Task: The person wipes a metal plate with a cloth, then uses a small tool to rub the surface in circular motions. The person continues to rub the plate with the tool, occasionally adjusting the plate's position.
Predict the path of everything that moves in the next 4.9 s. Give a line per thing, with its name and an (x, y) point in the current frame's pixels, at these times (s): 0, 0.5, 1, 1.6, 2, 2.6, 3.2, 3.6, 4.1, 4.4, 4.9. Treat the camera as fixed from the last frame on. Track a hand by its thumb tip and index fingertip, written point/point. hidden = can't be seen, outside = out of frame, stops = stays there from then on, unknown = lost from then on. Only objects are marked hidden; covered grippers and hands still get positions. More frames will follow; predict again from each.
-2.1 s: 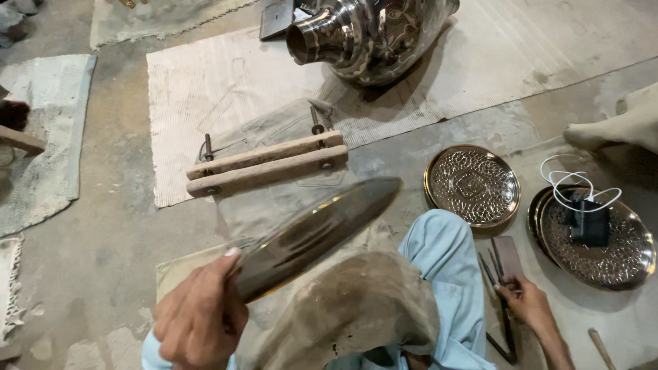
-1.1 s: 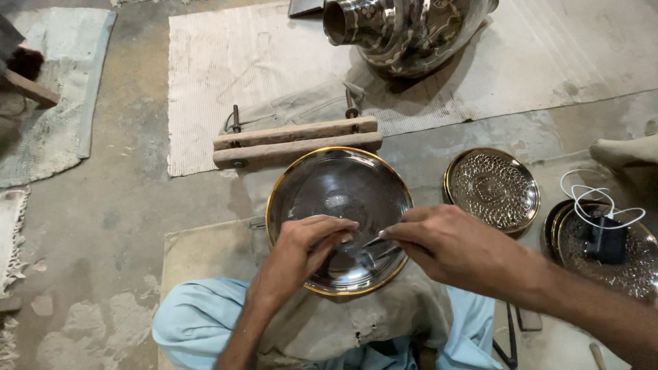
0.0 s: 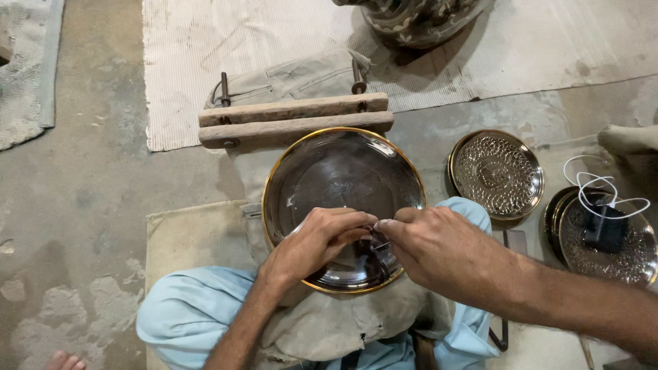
small metal divider compass: (376, 236) (372, 237) (365, 239) (365, 241) (365, 242) (368, 243) (365, 241) (373, 245) (381, 234) (371, 230) (382, 251)
left hand: (368, 237)/(374, 221) (365, 240)/(370, 226) (364, 246)/(371, 223) (368, 251)/(377, 227) (372, 252)/(376, 234) (372, 249)/(381, 232) (310, 201)/(304, 185) (276, 195)/(277, 191) (276, 224)/(273, 210) stops
right hand: (400, 243)/(381, 226) (400, 249)/(380, 235) (389, 258)/(375, 251) (393, 259)/(381, 252) (398, 264)/(384, 254) (394, 265)/(391, 257) (400, 264)/(383, 238) (406, 257)/(385, 232) (394, 226)/(392, 237) (388, 243)/(393, 255) (418, 270)/(389, 252)

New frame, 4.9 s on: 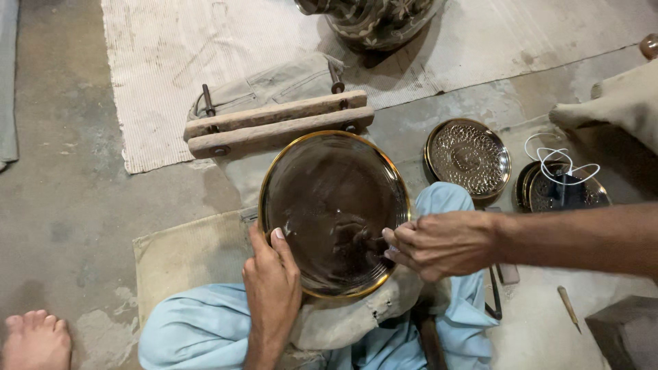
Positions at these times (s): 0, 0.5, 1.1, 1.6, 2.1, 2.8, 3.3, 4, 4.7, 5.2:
dark metal plate with gold rim: (335, 214) (332, 216) (334, 212) (335, 215) (328, 215) (341, 213) (348, 211) stops
small metal divider compass: (382, 246) (382, 222) (465, 201) (537, 184) (500, 247) (484, 264) stops
large metal divider compass: (496, 296) (496, 296) (496, 296) (496, 296) (498, 296) (500, 295) (567, 184) (453, 180) (434, 159) (367, 164)
left hand: (279, 232)/(267, 216) (278, 230)/(267, 217) (281, 229)/(267, 218) (283, 216)/(272, 214) (284, 212)/(270, 206) (292, 206)/(279, 199) (304, 207)/(303, 193) (387, 241)/(393, 231) (361, 206)/(359, 199) (351, 202)/(344, 192)
right hand: (419, 258)/(389, 245) (406, 247)/(399, 241) (382, 244)/(381, 239) (451, 204)/(444, 189) (473, 271)/(470, 254) (493, 294)/(497, 280) (594, 193)/(581, 171) (475, 167)/(453, 156) (422, 148)/(417, 127) (348, 158)/(348, 160)

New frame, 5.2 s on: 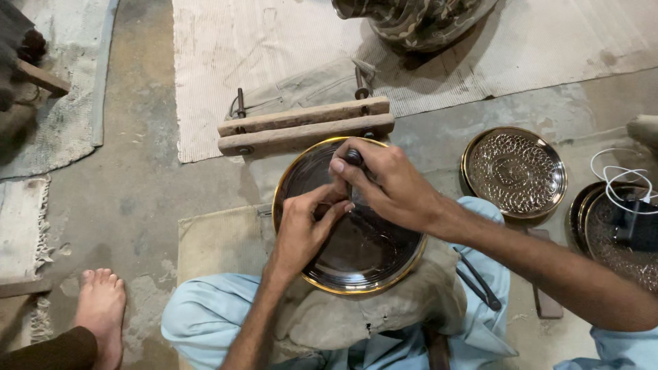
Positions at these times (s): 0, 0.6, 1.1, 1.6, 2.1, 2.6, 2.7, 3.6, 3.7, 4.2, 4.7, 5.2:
large metal divider compass: (354, 171) (350, 172) (351, 171) (353, 180) (357, 180) (362, 186) (355, 179) (370, 192) (372, 195) (373, 199) (373, 200) (357, 182)
left hand: (348, 207)/(344, 196) (348, 205)/(341, 197) (347, 206)/(346, 192) (340, 201)/(329, 179) (343, 204)/(335, 173) (341, 208)/(327, 171) (341, 208)/(329, 176) (343, 209)/(334, 183) (342, 210)/(334, 179) (344, 212)/(336, 177) (346, 211)/(338, 185) (345, 208)/(332, 171)
right hand: (335, 164)/(338, 165) (339, 164)/(339, 168) (335, 168)/(338, 175) (323, 202)/(345, 206) (322, 177)/(359, 197) (330, 174)/(346, 204) (328, 169)/(338, 195) (335, 180)/(364, 212) (336, 181)/(366, 213) (339, 184)/(366, 215) (340, 190)/(370, 217) (338, 175)/(344, 177)

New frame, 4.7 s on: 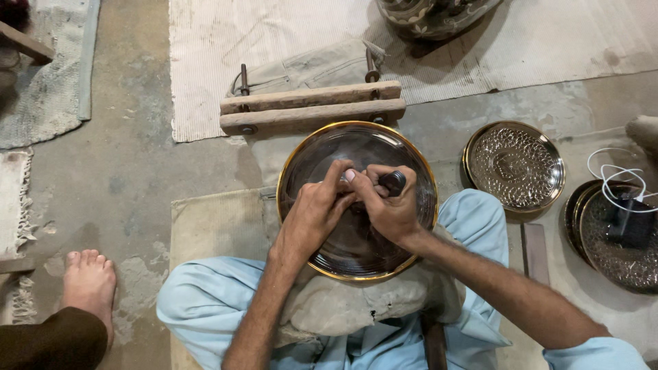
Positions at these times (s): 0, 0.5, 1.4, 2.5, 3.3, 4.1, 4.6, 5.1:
large metal divider compass: (390, 183) (375, 162) (372, 164) hidden (345, 191) (358, 186) (351, 204) (362, 206)
left hand: (357, 195)/(351, 167) (356, 192)/(346, 152) (357, 192)/(359, 171) (288, 165)/(287, 159) (290, 167)/(289, 157) stops
right hand: (352, 172)/(382, 201) (353, 156)/(358, 159) (341, 110)/(348, 93) (375, 235)/(380, 231) (342, 176)/(346, 169) (385, 182)/(383, 167) (377, 200)/(375, 188) (386, 230)/(368, 194)

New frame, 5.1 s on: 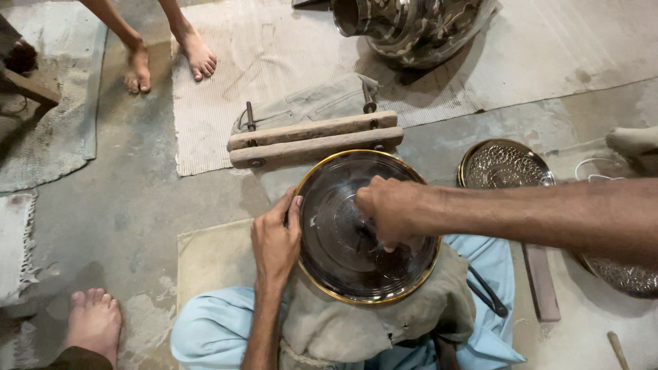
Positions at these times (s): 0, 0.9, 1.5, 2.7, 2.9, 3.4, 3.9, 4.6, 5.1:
large metal divider compass: (366, 228) hidden hidden (365, 234) (339, 222) (357, 186) (359, 181) (364, 177) (366, 176)
left hand: (297, 197)/(293, 185) (301, 199)/(298, 186) (299, 200)/(294, 188) (339, 216)/(337, 200) (354, 225)/(351, 217) (363, 213)/(354, 208) (370, 219)/(352, 180) (366, 217)/(352, 170) (365, 218)/(353, 169)
right hand: (391, 250)/(371, 216) (378, 235)/(379, 235) (379, 257)/(373, 252) (378, 235)/(366, 222) (370, 238)/(370, 224) (345, 170)/(345, 196) (341, 181)/(363, 203) (347, 179)/(372, 198) (348, 179)/(370, 201)

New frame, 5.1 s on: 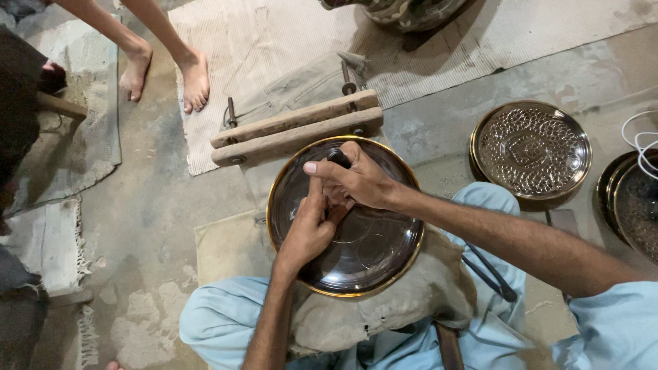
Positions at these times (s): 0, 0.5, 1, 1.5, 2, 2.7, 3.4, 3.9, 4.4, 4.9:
large metal divider compass: (337, 162) (337, 162) (336, 161) (329, 167) (328, 183) (332, 225) (345, 215) (354, 208) (341, 198) hidden
left hand: (344, 205)/(327, 155) (345, 206)/(325, 156) (340, 207)/(326, 157) (344, 208)/(319, 160) (343, 206)/(337, 178) (327, 216)/(324, 197) (274, 196)/(270, 178) (276, 198)/(273, 180) (278, 201)/(273, 185) (331, 224)/(336, 204)
right hand: (313, 169)/(340, 189) (313, 168)/(343, 187) (312, 169)/(339, 189) (309, 178)/(336, 193) (316, 203)/(321, 195) (369, 235)/(370, 226) (329, 219)/(320, 206) (360, 170)/(366, 171) (362, 183)/(359, 180) (363, 221)/(360, 209)

